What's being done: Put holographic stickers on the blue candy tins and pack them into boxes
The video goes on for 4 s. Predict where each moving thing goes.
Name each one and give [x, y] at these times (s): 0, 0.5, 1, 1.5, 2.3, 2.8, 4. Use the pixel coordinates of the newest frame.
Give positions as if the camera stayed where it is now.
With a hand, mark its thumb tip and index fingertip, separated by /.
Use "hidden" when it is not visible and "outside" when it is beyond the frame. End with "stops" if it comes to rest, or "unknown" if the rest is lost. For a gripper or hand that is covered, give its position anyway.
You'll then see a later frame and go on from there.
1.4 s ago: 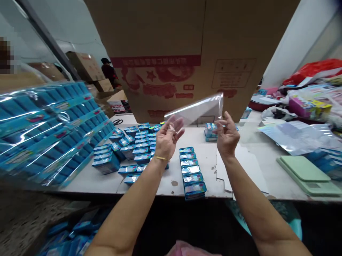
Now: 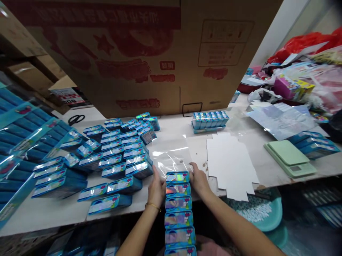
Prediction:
clear plastic bag: [172, 156] [178, 155] [178, 154] [179, 154] [178, 152] [175, 152] [175, 149]
tray of blue candy tins: [179, 215] [179, 207] stops
left hand: [165, 181]/[155, 166] [167, 176]/[168, 165] [167, 166]/[168, 166] [166, 184]/[167, 182] [162, 178]/[161, 173] [166, 177]/[162, 170] [164, 180]/[163, 176]
right hand: [191, 172]/[190, 164] [190, 170]/[190, 168] [195, 161]/[193, 163] [192, 182]/[192, 185] [191, 178]/[190, 169] [191, 172]/[190, 164] [192, 178]/[189, 178]

